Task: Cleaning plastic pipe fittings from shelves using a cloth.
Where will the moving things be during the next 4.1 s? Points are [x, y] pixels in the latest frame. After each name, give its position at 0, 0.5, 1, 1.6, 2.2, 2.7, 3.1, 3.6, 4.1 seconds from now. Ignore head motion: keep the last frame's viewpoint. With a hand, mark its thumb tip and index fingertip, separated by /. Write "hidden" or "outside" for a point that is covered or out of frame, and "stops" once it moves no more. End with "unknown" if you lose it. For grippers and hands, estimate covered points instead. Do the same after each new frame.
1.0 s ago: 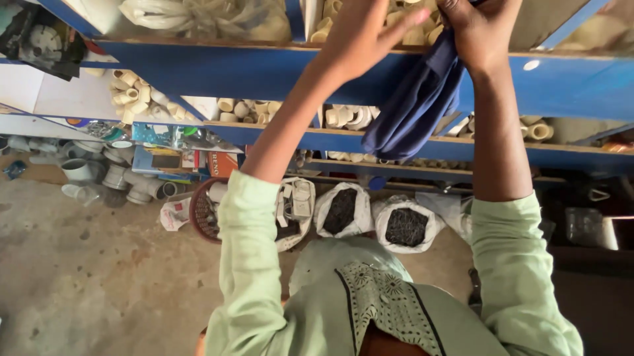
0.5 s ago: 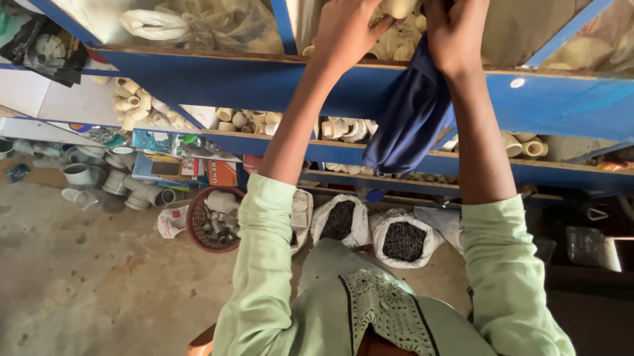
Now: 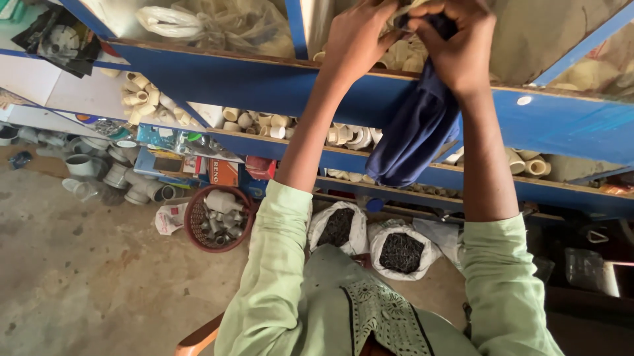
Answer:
cream plastic pipe fitting: [401, 19] [391, 28] [392, 28] [394, 23] [403, 19] [397, 15] [393, 21] [397, 14] [392, 19]
left hand: [404, 31]/[400, 2] [404, 41]/[390, 13] [400, 44]/[398, 4] [401, 35]/[392, 3] [406, 37]/outside [406, 30]/outside [396, 31]/[396, 3] [399, 24]/outside [388, 8]/[393, 12]
right hand: [424, 13]/[428, 9] [411, 32]/[415, 21] [413, 25]/[415, 14] [415, 26]/[417, 17] [426, 13]/[441, 20] [424, 12]/[429, 13] [422, 21]/[427, 12] [434, 10]/[444, 14] [412, 26]/[419, 14]

